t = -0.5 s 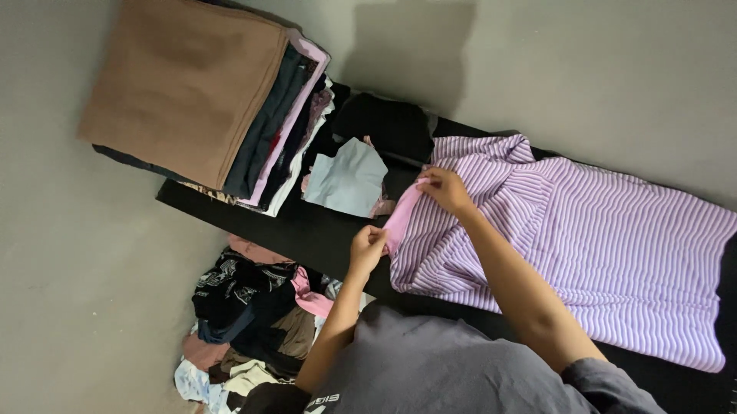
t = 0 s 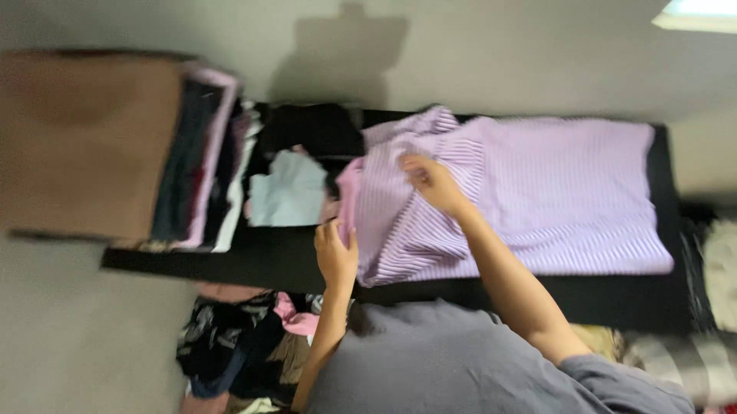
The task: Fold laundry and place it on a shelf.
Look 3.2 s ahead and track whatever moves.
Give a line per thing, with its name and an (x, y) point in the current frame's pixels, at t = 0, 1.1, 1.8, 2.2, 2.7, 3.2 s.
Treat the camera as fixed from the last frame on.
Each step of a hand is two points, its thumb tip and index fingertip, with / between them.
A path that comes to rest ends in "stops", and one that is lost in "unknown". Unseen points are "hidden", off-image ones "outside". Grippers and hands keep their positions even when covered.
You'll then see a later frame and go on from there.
purple striped shirt with pink collar: (501, 198) (528, 199) (530, 190) (510, 202) (523, 191) (512, 171)
left hand: (356, 230)/(343, 223) (403, 220)/(390, 225) (419, 219)/(402, 216) (409, 222)/(396, 215) (471, 235)/(458, 204) (487, 213)/(482, 201)
right hand: (413, 179)/(407, 161) (669, 216)/(684, 214) (672, 227)/(695, 213) (489, 162)/(492, 147) (507, 96)/(513, 82) (564, 220)/(561, 207)

